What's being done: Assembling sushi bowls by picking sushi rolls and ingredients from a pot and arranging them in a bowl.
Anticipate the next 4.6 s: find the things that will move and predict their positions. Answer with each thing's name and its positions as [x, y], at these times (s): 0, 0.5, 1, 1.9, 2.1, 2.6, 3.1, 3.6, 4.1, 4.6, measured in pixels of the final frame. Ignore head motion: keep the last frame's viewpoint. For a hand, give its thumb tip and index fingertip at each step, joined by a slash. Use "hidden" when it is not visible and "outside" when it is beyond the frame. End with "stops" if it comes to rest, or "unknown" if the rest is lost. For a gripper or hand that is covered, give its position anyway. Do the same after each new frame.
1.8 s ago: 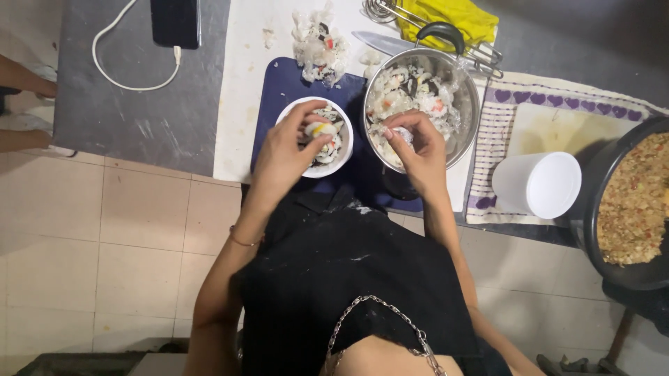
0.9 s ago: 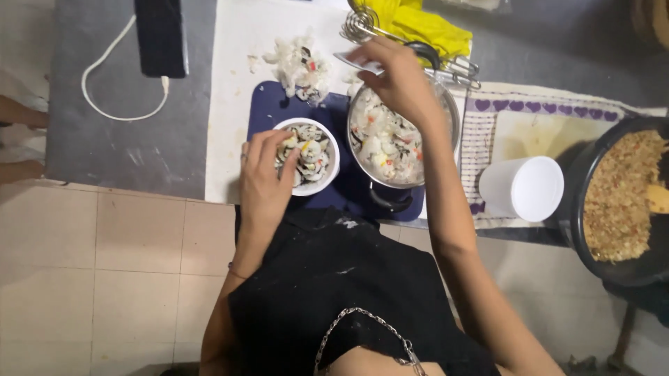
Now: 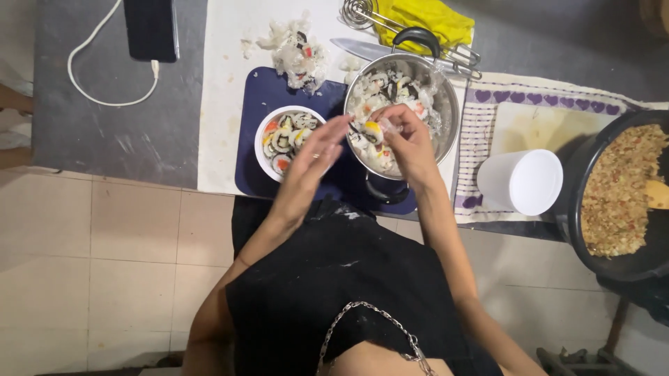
sushi slice with bright yellow filling: [371, 131] [334, 140] [324, 140] [330, 141] [319, 138] [279, 156] [298, 169] [293, 167] [301, 166] [301, 166]
strip of clear plastic wrap: [387, 125] [344, 147] [335, 151] [350, 154] [362, 137] [377, 141] [352, 131] hidden hidden hidden
left hand: [334, 145]/[346, 117] [314, 136]/[338, 115] [308, 135]/[332, 111] [312, 135]/[336, 113] [301, 134]/[325, 110] [286, 164]/[293, 141] [306, 177]/[301, 153] [294, 176]/[287, 158] [291, 161]/[284, 140] [304, 158]/[300, 137]
right hand: [379, 129]/[380, 118] [347, 135]/[341, 131] [336, 143]/[334, 135] [335, 149]/[346, 148] [353, 134]/[363, 133] [360, 136]/[373, 135] [341, 128]/[356, 125] [339, 61]/[312, 45] [426, 137]/[418, 129] [380, 153]/[373, 153]

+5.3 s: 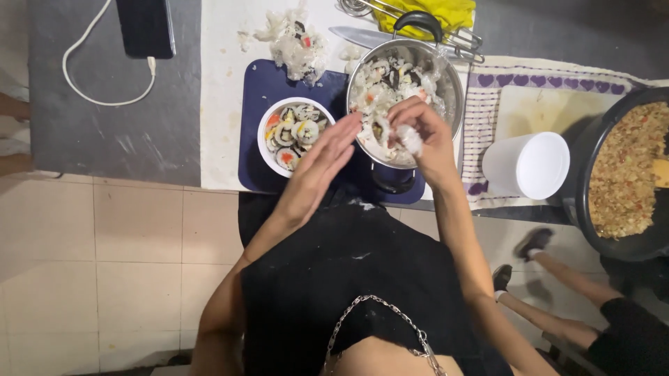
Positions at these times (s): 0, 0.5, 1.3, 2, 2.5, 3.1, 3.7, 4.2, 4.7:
white rice sushi slice: [407, 136] [355, 136] hidden hidden hidden hidden hidden hidden hidden
crumpled plastic wrap: [414, 145] [370, 157] [422, 138] [412, 120] [415, 109] hidden hidden hidden hidden
left hand: [334, 142]/[357, 115] [329, 135]/[356, 110] [328, 137]/[346, 111] [336, 149]/[341, 127] [335, 147]/[331, 127] [310, 143]/[324, 135] [325, 144]/[342, 133] [322, 150]/[338, 138] [321, 151]/[336, 139]
right hand: [394, 128]/[395, 122] [361, 138]/[358, 135] [411, 119]/[421, 120] [397, 100]/[405, 96] [401, 90]/[410, 87] [355, 23]/[337, 3] [393, 113]/[391, 89] [379, 78]/[381, 68] [379, 89]/[377, 72]

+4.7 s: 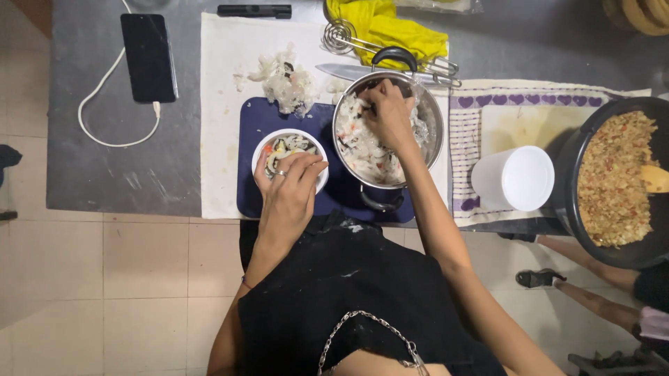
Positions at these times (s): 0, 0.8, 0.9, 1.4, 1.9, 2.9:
sushi slice with dark seaweed: hidden hidden [362, 106] [362, 109] [372, 121] [376, 125]
left hand: [312, 176]/[325, 164] [334, 156]/[345, 146] [333, 157]/[345, 148] [330, 158]/[342, 149] [358, 145]/[357, 123] [354, 126]/[364, 115]
right hand: [367, 116]/[364, 101] [374, 122]/[365, 93] [366, 121]/[364, 89] [360, 120]/[358, 99] [364, 135]/[376, 108] [381, 135]/[388, 116]

